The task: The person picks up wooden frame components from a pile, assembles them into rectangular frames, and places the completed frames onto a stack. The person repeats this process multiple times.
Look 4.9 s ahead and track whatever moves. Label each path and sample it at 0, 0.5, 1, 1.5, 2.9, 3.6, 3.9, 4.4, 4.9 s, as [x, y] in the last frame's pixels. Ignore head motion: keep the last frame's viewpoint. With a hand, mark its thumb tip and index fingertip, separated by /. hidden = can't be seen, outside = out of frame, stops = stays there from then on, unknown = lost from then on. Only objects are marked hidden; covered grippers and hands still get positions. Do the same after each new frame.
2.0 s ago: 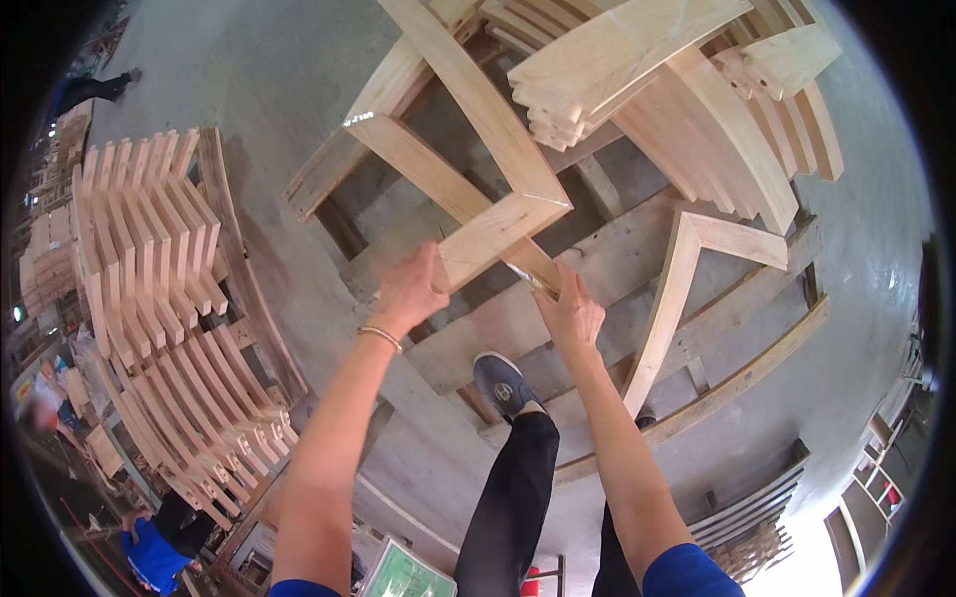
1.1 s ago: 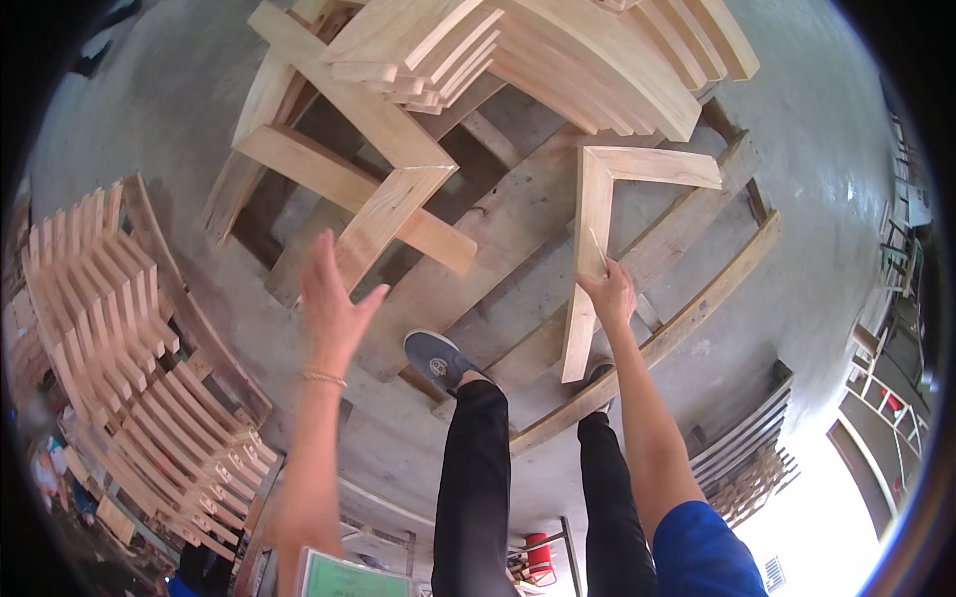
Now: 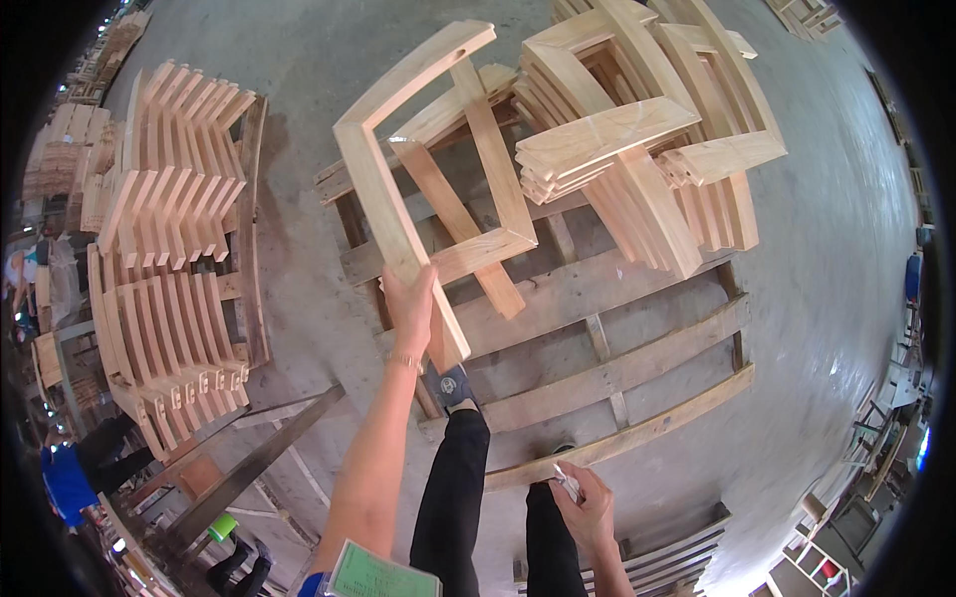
small metal glue scraper: [568, 484] [571, 472] [584, 483] [586, 486] [508, 517] outside [510, 454] [574, 449] [542, 447]
L-shaped wooden frame piece: [381, 194] [430, 180] [439, 186] [440, 193] hidden [429, 182] stops
L-shaped wooden frame piece: hidden hidden hidden hidden outside [149, 593] [284, 280] [482, 168] [502, 169]
left hand: [432, 265]/[410, 257] [487, 248]/[439, 236] [530, 291]/[483, 276] [528, 287]/[471, 287] outside unknown
right hand: [556, 486]/[564, 466] [554, 478]/[560, 466] [567, 489]/[571, 479] [567, 493]/[571, 483] [520, 537]/[535, 524] outside/[321, 595] [438, 448]/[447, 399] [552, 448]/[554, 438] [524, 452]/[524, 444]

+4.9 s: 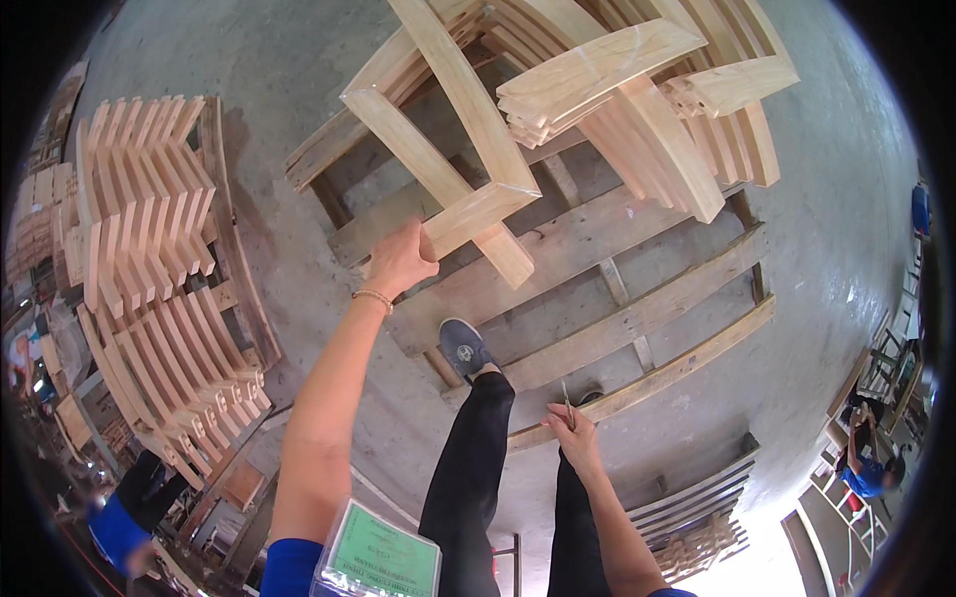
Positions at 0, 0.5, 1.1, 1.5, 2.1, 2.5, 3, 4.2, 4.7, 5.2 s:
small metal glue scraper: [569, 409] [574, 407] [582, 403] [593, 408] [613, 418] [635, 418] [572, 457] [522, 222] [524, 261] [552, 333]
L-shaped wooden frame piece: hidden hidden hidden hidden outside outside outside [413, 153] [410, 149] [406, 149]
left hand: [430, 267]/[420, 220] [428, 265]/[415, 236] [437, 266]/[425, 232] [441, 327]/[385, 274] outside outside outside [355, 120]/[391, 99] [495, 206]/[431, 196] [441, 429]/[389, 398]
right hand: [551, 417]/[551, 407] [554, 419]/[555, 407] [566, 415]/[566, 405] [579, 422]/[576, 413] [603, 442]/[610, 430] [632, 435]/[641, 431] [543, 481]/[537, 461] [497, 248]/[514, 217] [513, 273]/[525, 247] [582, 389]/[585, 378]

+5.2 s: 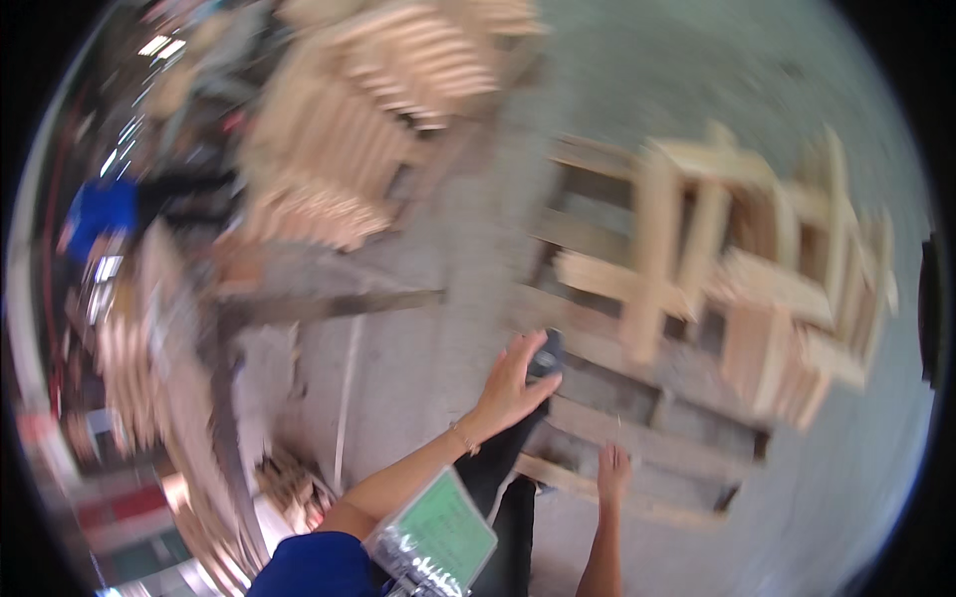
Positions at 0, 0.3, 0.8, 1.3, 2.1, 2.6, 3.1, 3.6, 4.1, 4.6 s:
small metal glue scraper: [627, 398] [610, 428] [580, 476] [603, 460] [662, 413] [610, 456] [592, 459] [589, 532] hidden hidden
L-shaped wooden frame piece: hidden [155, 490] [172, 480] [150, 370] [640, 292] [710, 248] [717, 251] [716, 237] stops
left hand: [557, 380]/[540, 334] [208, 443]/[192, 429] [215, 505]/[220, 505] [209, 492]/[199, 475] [576, 444]/[556, 373] [601, 313]/[625, 277] [621, 322]/[647, 275] [469, 461]/[459, 420] outside [340, 596]/[341, 586]
right hand: [603, 447]/[608, 444] [574, 487]/[581, 484] [569, 479]/[577, 480] [673, 456]/[661, 441] [617, 399]/[628, 374] [597, 446]/[601, 438] [577, 453]/[577, 448] [569, 535]/[564, 536] [570, 495]/[563, 494] [352, 515]/[353, 520]

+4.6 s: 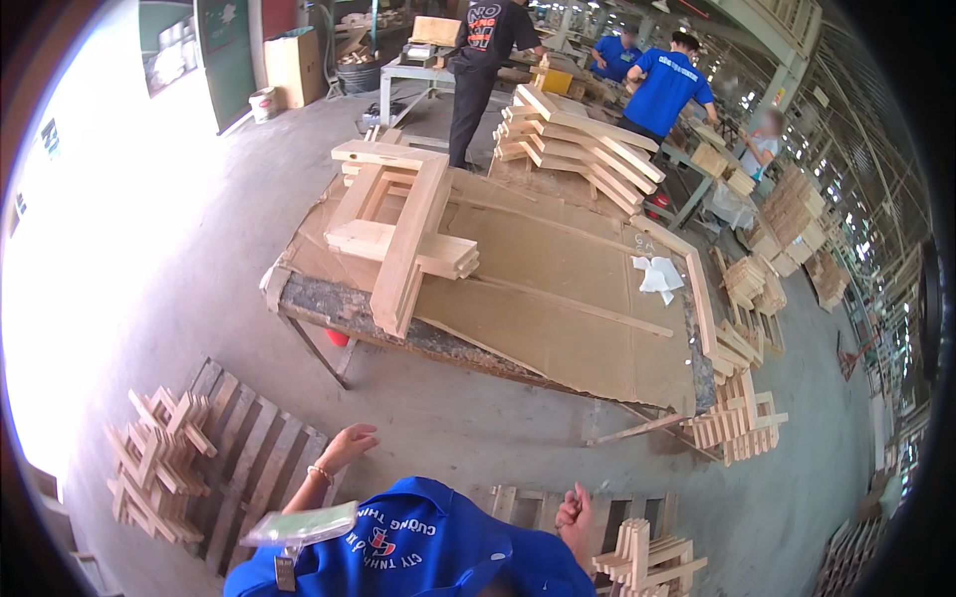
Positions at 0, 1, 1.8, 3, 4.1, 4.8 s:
small metal glue scraper: hidden [608, 133] [663, 216] [607, 264] hidden [610, 279]
L-shaped wooden frame piece: [586, 124] [586, 124] [617, 250] [603, 276] [654, 228] [513, 262]
left hand: [374, 439]/[375, 430] [466, 342]/[460, 323] [547, 202]/[549, 206] [536, 188]/[540, 188] [631, 266]/[626, 203] [547, 204]/[560, 203]
right hand: [585, 488]/[576, 487] [594, 125]/[585, 136] [637, 218]/[638, 227] [628, 288]/[620, 263] [679, 184]/[672, 178] [634, 301]/[629, 282]

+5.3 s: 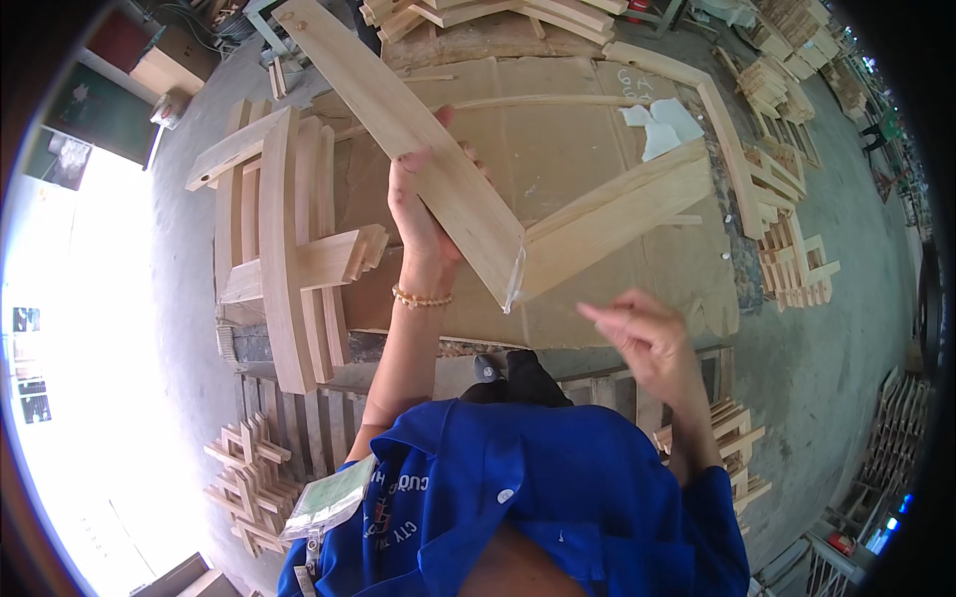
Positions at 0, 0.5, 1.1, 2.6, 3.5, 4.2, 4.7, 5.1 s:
small metal glue scraper: [565, 306] [547, 318] [842, 347] outside [600, 41] outside [578, 18] [604, 91]
L-shaped wooden frame piece: [456, 187] [466, 199] [561, 147] [294, 251] [204, 262] [215, 217] stops
L-shaped wooden frame piece: outside outside outside outside outside outside outside [501, 71]
left hand: [420, 150]/[451, 116] [421, 150]/[454, 115] [628, 227]/[614, 141] [237, 261]/[271, 239] [216, 229]/[204, 239] [228, 215]/[216, 204] [503, 94]/[464, 75] [514, 156]/[521, 127]
right hand: [602, 330]/[583, 310] [595, 344]/[577, 322] [816, 332]/[806, 303] [380, 74]/[374, 56] [582, 67]/[573, 72] outside [575, 124]/[595, 114] [631, 135]/[618, 106]

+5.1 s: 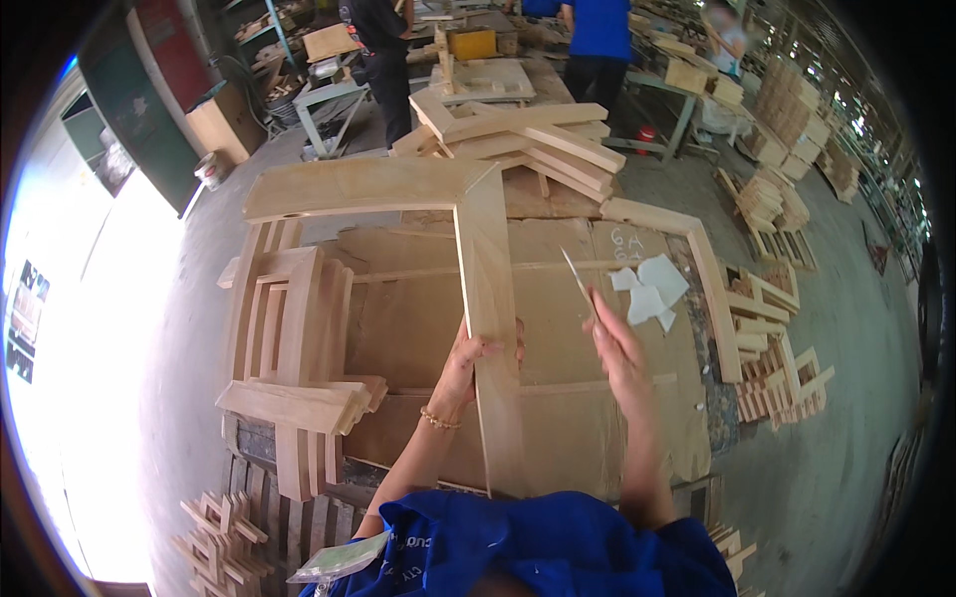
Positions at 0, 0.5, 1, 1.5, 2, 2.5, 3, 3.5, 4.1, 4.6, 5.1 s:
small metal glue scraper: [580, 284] [552, 252] [822, 359] [590, 285] [574, 344] [748, 392] [594, 386] [346, 283] hidden hidden hidden
L-shaped wooden frame piece: [239, 321] [239, 321] [239, 321] [239, 321] [239, 321] [239, 321] [239, 321] [244, 320] [250, 320] [114, 282] [179, 427]
L-shaped wooden frame piece: [487, 276] [515, 323] [464, 289] [503, 337] [510, 362] [538, 385] [383, 495] [296, 539] outside outside [192, 579]
left hand: [495, 345]/[507, 313] [508, 400]/[527, 353] [472, 359]/[443, 293] [471, 398]/[476, 339] [483, 419]/[491, 357] [523, 428]/[540, 394] [459, 500]/[484, 437] [344, 562]/[332, 519] outside outside [187, 567]/[194, 575]
right hand: [597, 326]/[592, 296] [575, 293]/[568, 265] [786, 391]/[798, 360] [629, 306]/[607, 292] [608, 360]/[595, 352] [686, 399]/[681, 382] [548, 404]/[538, 387] [356, 288]/[343, 273] [273, 290]/[239, 294] [141, 236]/[123, 231] [186, 432]/[190, 419]

